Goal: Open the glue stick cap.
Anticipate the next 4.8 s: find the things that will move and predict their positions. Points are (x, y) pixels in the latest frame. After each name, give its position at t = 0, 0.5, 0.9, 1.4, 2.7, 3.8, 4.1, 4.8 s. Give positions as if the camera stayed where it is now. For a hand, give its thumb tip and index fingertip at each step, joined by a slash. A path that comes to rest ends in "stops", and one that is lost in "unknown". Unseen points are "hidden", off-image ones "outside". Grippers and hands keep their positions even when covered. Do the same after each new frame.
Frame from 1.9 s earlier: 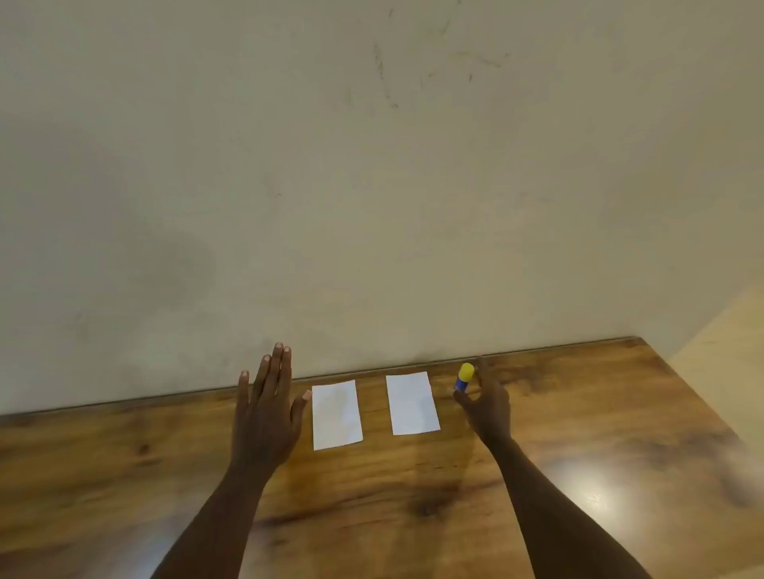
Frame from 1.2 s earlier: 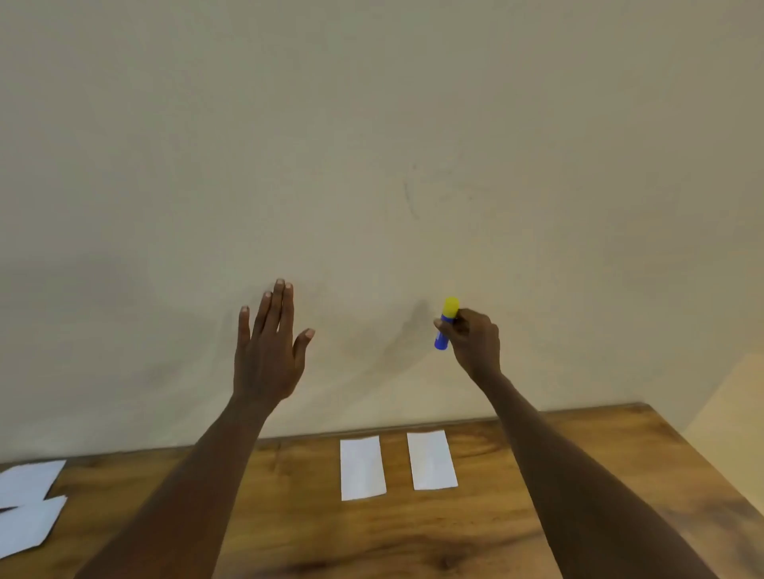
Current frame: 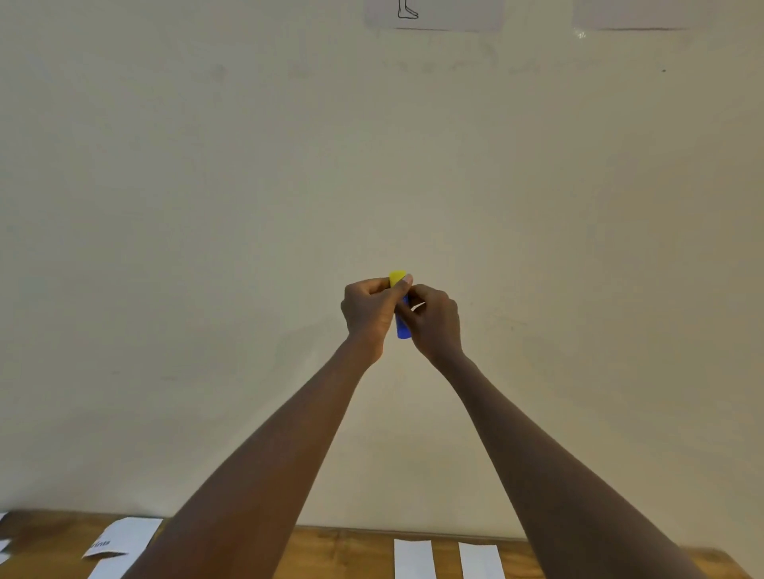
blue glue stick: (402, 314) (395, 307) (391, 314) (404, 302) (396, 287) (403, 293) (398, 293) (404, 291)
yellow glue stick cap: (398, 278) (383, 279) (357, 268) (374, 279) (358, 261) (369, 269) (366, 270) (374, 266)
left hand: (406, 274)/(402, 285) (386, 275)/(399, 285) (359, 266)/(378, 274) (405, 277)/(393, 284) (391, 263)/(371, 258) (398, 271)/(384, 268) (396, 272)/(380, 269) (403, 270)/(388, 267)
right hand: (390, 297)/(399, 302) (388, 296)/(386, 320) (391, 299)/(383, 323) (401, 292)/(384, 299) (408, 288)/(412, 275) (402, 308)/(417, 291) (393, 310)/(423, 285) (414, 309)/(426, 291)

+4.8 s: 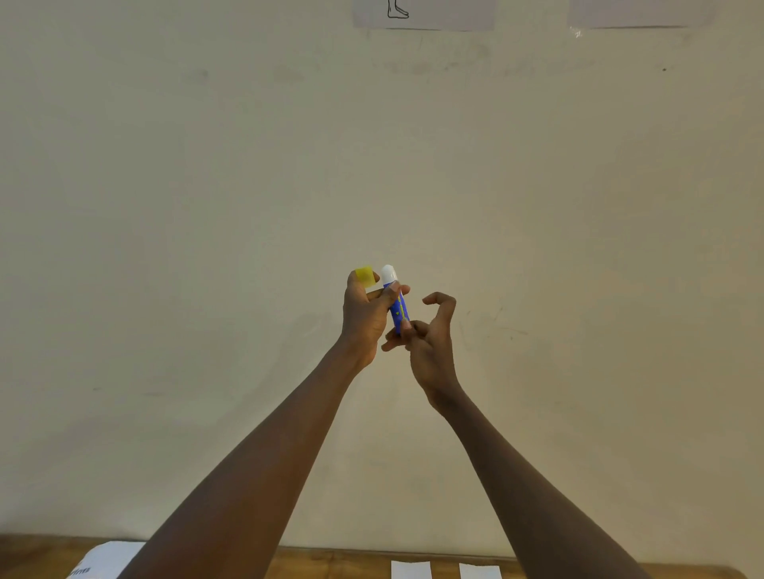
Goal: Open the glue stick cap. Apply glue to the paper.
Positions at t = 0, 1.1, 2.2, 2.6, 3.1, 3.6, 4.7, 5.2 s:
blue glue stick: (396, 302) (399, 302) (392, 299) (399, 306) (400, 310) (404, 338) (407, 563) (405, 569)
yellow glue stick cap: (364, 276) (366, 278) (360, 275) (368, 280) (368, 287) (368, 319) (357, 543) (351, 566)
left hand: (394, 280)/(379, 277) (397, 282)/(381, 274) (393, 281)/(375, 274) (401, 290)/(381, 280) (398, 294)/(380, 283) (408, 330)/(380, 316) (379, 568)/(358, 538) outside/(347, 554)
right hand: (407, 321)/(419, 302) (394, 316)/(424, 294) (387, 324)/(436, 292) (408, 333)/(427, 298) (404, 338)/(411, 302) (392, 359)/(411, 328) outside/(400, 555) outside

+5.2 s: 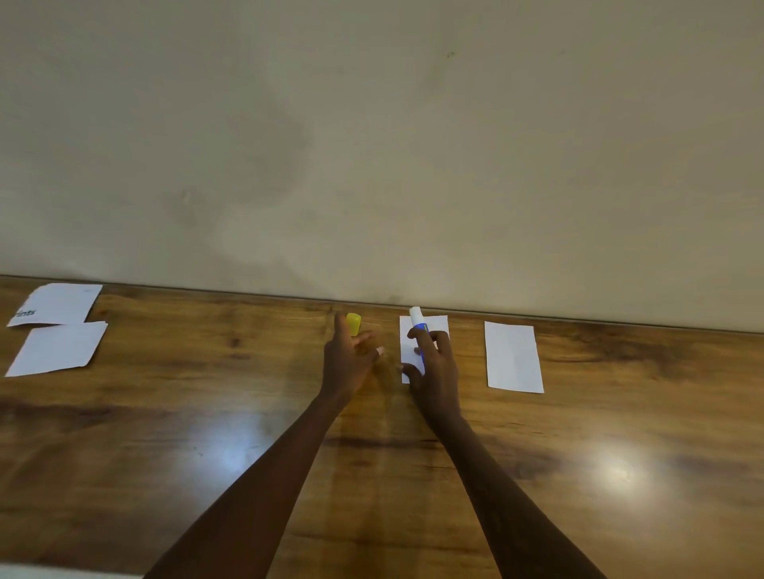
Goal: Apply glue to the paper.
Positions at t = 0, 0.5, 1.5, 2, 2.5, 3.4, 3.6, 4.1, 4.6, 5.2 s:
blue glue stick: (420, 330) (433, 358) (404, 369) (420, 356) (441, 342) (473, 403) (470, 391) (441, 350) (402, 366) (441, 338)
yellow glue stick cap: (353, 324) (349, 362) (351, 361) stops
small white paper sheet: (423, 349) (417, 395) (415, 393) (415, 392) (417, 388) (413, 382) (412, 368) (407, 371) stops
left hand: (381, 344)/(348, 311) (391, 384)/(332, 338) (391, 385)/(347, 334) stops
right hand: (398, 368)/(406, 338) (397, 391)/(420, 344) (386, 375)/(392, 374) (401, 360)/(408, 357) (420, 345)/(428, 346) (423, 398)/(470, 378) (432, 385)/(470, 360) (410, 342)/(417, 337) (382, 369)/(385, 369) (423, 337)/(427, 331)

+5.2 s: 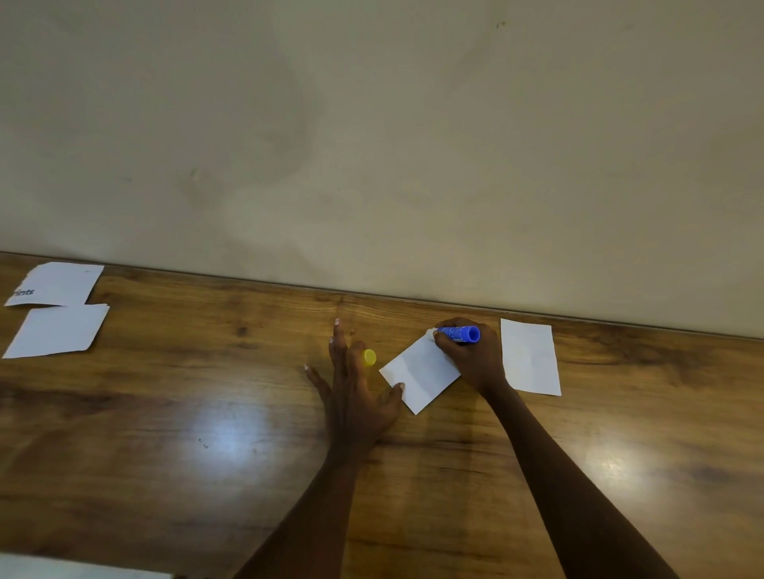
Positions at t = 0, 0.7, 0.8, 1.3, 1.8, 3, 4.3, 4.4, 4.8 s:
blue glue stick: (456, 334) (468, 364) (476, 361) (469, 376) (470, 342) (424, 350) (471, 375) (481, 374) (481, 406)
small white paper sheet: (424, 370) (421, 371) (422, 370) (410, 361) (421, 348) (429, 376) stops
right hand: (437, 333)/(441, 326) (447, 348)/(464, 340) (459, 345)/(476, 339) (420, 358)/(471, 349) (443, 341)/(470, 319) (401, 351)/(403, 354) (440, 372)/(463, 356) (445, 374)/(472, 356) (434, 399)/(478, 377)

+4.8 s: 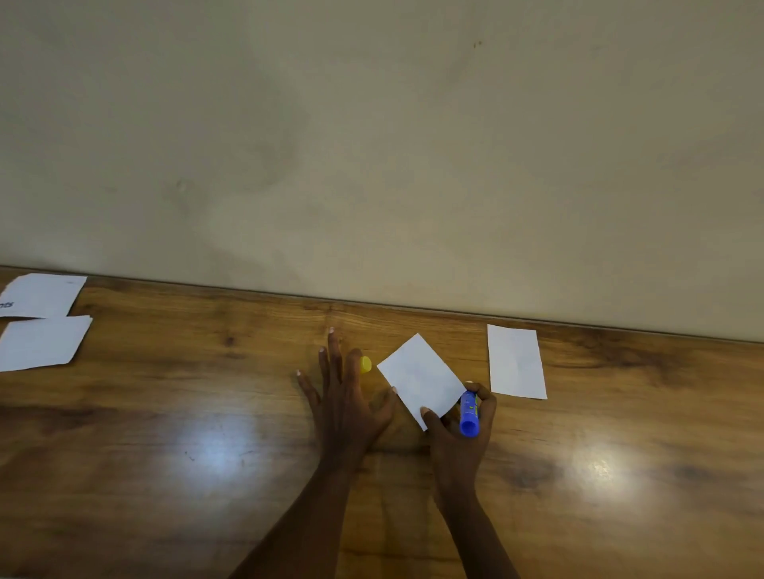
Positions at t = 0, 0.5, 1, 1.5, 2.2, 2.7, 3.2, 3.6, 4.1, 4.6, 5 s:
blue glue stick: (469, 412) (451, 356) (410, 372) (413, 368) (474, 341) (474, 380) (474, 358) (429, 357) (413, 366) (432, 353) (450, 345)
small white paper sheet: (421, 381) (414, 386) (417, 389) (415, 389) (417, 388) (417, 387) (432, 363) (419, 390) stops
right hand: (423, 405)/(466, 382) (433, 378)/(437, 339) (392, 374)/(391, 374) (394, 375)/(396, 372) (456, 336)/(461, 332) (432, 378)/(467, 358) (437, 366)/(462, 336) (409, 376)/(413, 341) (397, 364)/(396, 367) (414, 351)/(417, 352) (436, 335)/(446, 326)

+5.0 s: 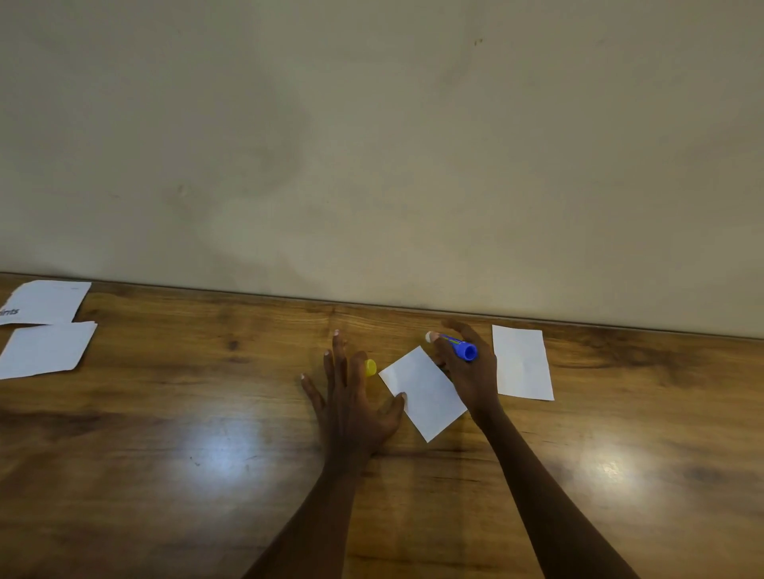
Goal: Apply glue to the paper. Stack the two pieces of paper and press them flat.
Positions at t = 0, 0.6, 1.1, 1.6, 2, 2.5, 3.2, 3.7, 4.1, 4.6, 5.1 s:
blue glue stick: (455, 346) (421, 399) (448, 374) (523, 365) (698, 396) (659, 402) (654, 405) stops
yellow glue stick cap: (370, 368) (368, 367) (336, 371) (419, 337) (574, 350) (596, 397) stops
small white paper sheet: (523, 362) (523, 362) (523, 362) (523, 362) (523, 362) (523, 362) (523, 362) (523, 362) (512, 356) (476, 345) (442, 381)
left hand: (403, 392)/(365, 351) (399, 391)/(362, 352) (352, 369)/(323, 348) (441, 338)/(443, 336) (602, 360)/(587, 332) (609, 399)/(595, 361) (596, 408)/(568, 351) (415, 372)/(400, 350) (436, 366)/(424, 345) (370, 381)/(364, 352) (371, 392)/(363, 357)
right hand: (440, 336)/(450, 327) (406, 404)/(406, 371) (409, 382)/(425, 352) (514, 362)/(532, 331) (677, 393)/(699, 363) (639, 412)/(652, 392) (664, 438)/(687, 391) (540, 393)/(533, 364) (506, 375)/(556, 358) (473, 361)/(487, 344) (446, 383)/(454, 363)

